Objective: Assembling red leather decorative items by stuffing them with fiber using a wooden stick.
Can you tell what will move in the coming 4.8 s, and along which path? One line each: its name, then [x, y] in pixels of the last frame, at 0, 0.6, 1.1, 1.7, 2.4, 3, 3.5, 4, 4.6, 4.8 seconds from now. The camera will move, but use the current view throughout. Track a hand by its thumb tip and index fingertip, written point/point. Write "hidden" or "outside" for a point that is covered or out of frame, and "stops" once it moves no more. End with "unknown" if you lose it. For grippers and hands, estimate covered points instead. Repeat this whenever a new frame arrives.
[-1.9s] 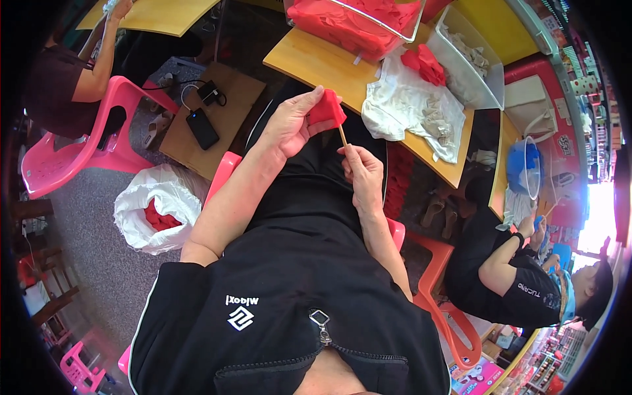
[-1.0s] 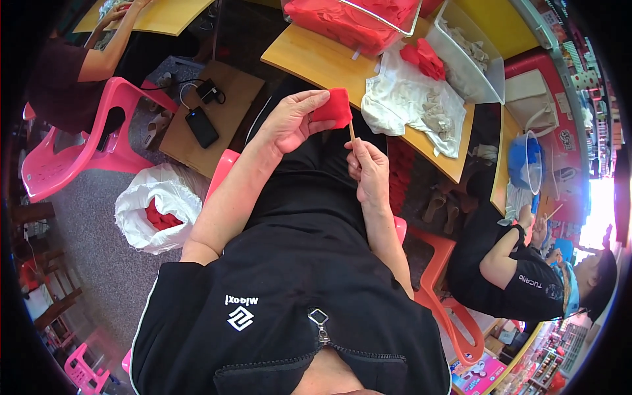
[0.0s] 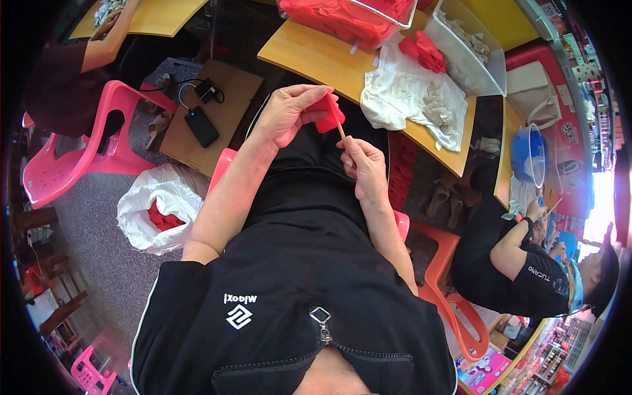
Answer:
red fabric pouch: [328, 113] [336, 101] [343, 101] [343, 98] [334, 112] [332, 112] [330, 100] [333, 104] [332, 109] [332, 110]
wooden stick: [342, 132] [341, 133] [344, 130] [359, 123] [344, 133] stops
left hand: [321, 87]/[331, 91] [317, 89]/[326, 68] [324, 95]/[333, 77] [327, 97]/[337, 86] [323, 94]/[330, 98] [318, 85]/[330, 88] [307, 78]/[321, 81] [310, 80]/[323, 84] [326, 92]/[333, 94] [329, 94]/[337, 95]
right hand: [350, 139]/[340, 145] [348, 141]/[341, 143] [351, 136]/[342, 139] [364, 131]/[353, 135] [349, 136]/[339, 139] stops

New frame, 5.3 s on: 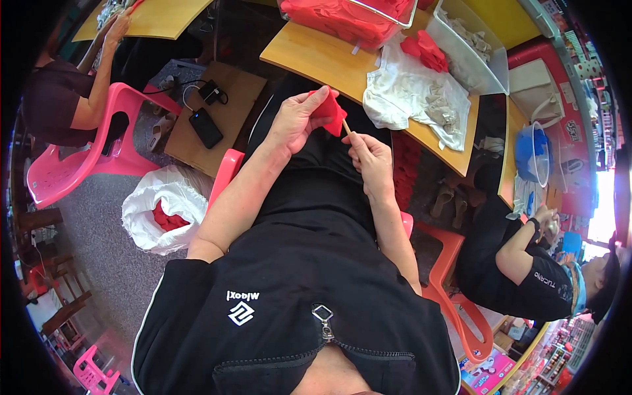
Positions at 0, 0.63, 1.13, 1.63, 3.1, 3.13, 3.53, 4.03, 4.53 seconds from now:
left hand: [323, 88]/[334, 92] [337, 99]/[340, 103] [342, 114]/[342, 115] [327, 91]/[335, 99] [315, 80]/[330, 80] [313, 79]/[328, 78] [318, 83]/[329, 83] [319, 82]/[329, 82] [340, 110]/[341, 101]
right hand: [353, 134]/[345, 142] [359, 140]/[354, 143] [351, 141]/[348, 145] [350, 138]/[340, 145] [345, 130]/[334, 135] [345, 130]/[334, 134] [344, 134]/[336, 136] [351, 131]/[342, 131] [359, 143]/[352, 147]

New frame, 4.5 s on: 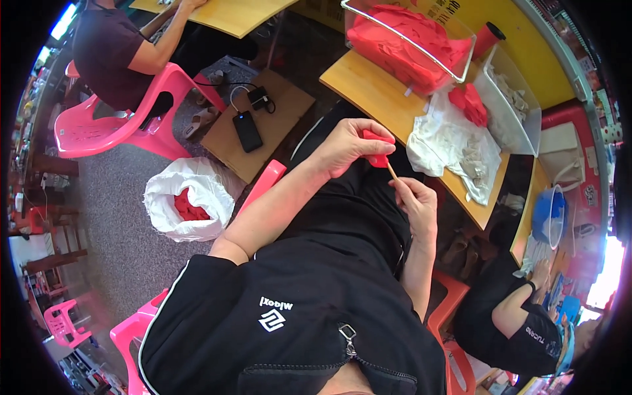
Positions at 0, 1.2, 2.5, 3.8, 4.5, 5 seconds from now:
red fabric pouch: [376, 149] [384, 136] [389, 152] [377, 143] [360, 138] [366, 148]
wooden stick: [392, 172] [393, 161] [426, 158] [395, 121] [451, 109] [451, 109]
left hand: [390, 147]/[392, 139] [366, 112]/[377, 116] [376, 118]/[379, 127] [381, 157]/[380, 152] [364, 134]/[366, 137] [370, 144]/[371, 149]
right hand: [398, 181]/[390, 183] [396, 173]/[384, 175] [411, 152]/[409, 153] [392, 149]/[393, 143] [482, 172]/[488, 160] [471, 180]/[477, 172]

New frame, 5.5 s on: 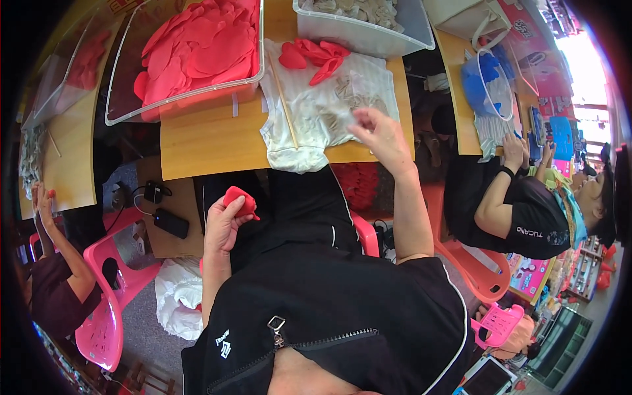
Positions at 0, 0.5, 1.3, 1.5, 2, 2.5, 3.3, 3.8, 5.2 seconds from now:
red fabric pouch: [240, 202] [237, 204] [236, 208] [236, 207] [268, 186] [300, 149] [274, 160] [276, 181] [254, 172]
beige fiber wad: [340, 120] [329, 119] [339, 107] [339, 99] [323, 108] [318, 136] [304, 145] [308, 165] [280, 189]
left hand: [241, 197]/[245, 195] [237, 198]/[241, 196] [235, 203]/[239, 200] [237, 202]/[240, 200] [271, 184]/[276, 174] [300, 145]/[309, 142] [274, 152]/[284, 155] [274, 171]/[286, 175] [252, 164]/[253, 158]
right hand: [357, 123]/[360, 115] [328, 121]/[343, 106] [347, 107]/[338, 97] [350, 96]/[343, 85] [336, 101]/[327, 87] [341, 116]/[302, 118] [318, 127]/[302, 125] [324, 142]/[310, 140] [272, 177]/[271, 172]

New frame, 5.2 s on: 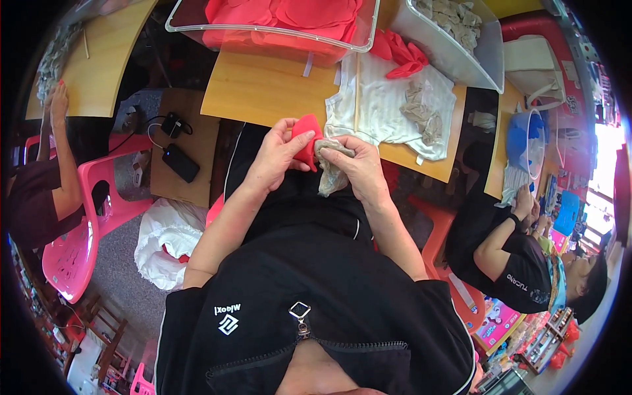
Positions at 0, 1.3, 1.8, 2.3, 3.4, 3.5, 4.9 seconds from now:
red fabric pouch: [306, 139] [316, 142] [330, 138] [343, 128] [344, 131] [343, 130] [339, 126]
beige fiber wad: [332, 165] [335, 166] [343, 160] [350, 159] [352, 160] [353, 160] [340, 157]
left hand: [310, 130]/[307, 125] [325, 142]/[318, 120] [337, 141]/[335, 126] [352, 134]/[350, 126] [352, 138]/[350, 131] [352, 138]/[350, 130] [344, 136]/[344, 145]
right hand: [325, 151]/[324, 145] [332, 145]/[332, 140] [343, 144]/[343, 135] [356, 135]/[357, 126] [359, 136]/[364, 123] [358, 135]/[364, 123] [352, 144]/[350, 133]

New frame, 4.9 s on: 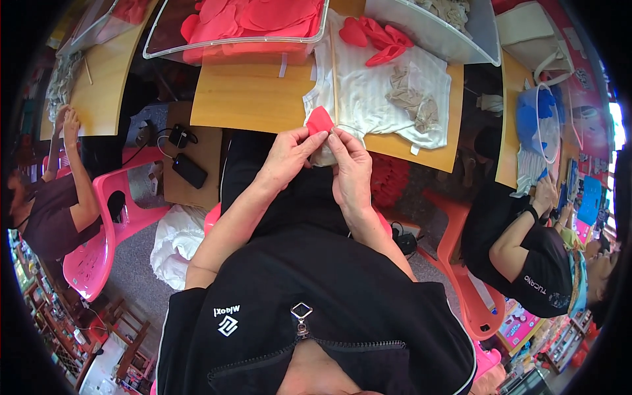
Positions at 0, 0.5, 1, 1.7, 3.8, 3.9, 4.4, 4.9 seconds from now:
red fabric pouch: [319, 122] [318, 126] [316, 134] [313, 146] [297, 142] [295, 138] [299, 122] [303, 128]
beige fiber wad: [323, 154] [318, 157] [309, 164] [327, 126] [325, 141] [322, 140] [318, 137] [328, 130]
left hand: [323, 132]/[327, 141] [314, 131]/[323, 141] [310, 140]/[317, 152] [315, 141]/[314, 125] [294, 119]/[299, 115] [292, 114]/[296, 111] [305, 126]/[307, 107] [313, 142]/[310, 117]
right hand: [334, 139]/[333, 128] [332, 135]/[327, 124] [329, 163]/[316, 142] [333, 139]/[331, 128] [317, 139]/[320, 129] [312, 140]/[312, 133] [316, 128]/[310, 121] [318, 130]/[328, 121]

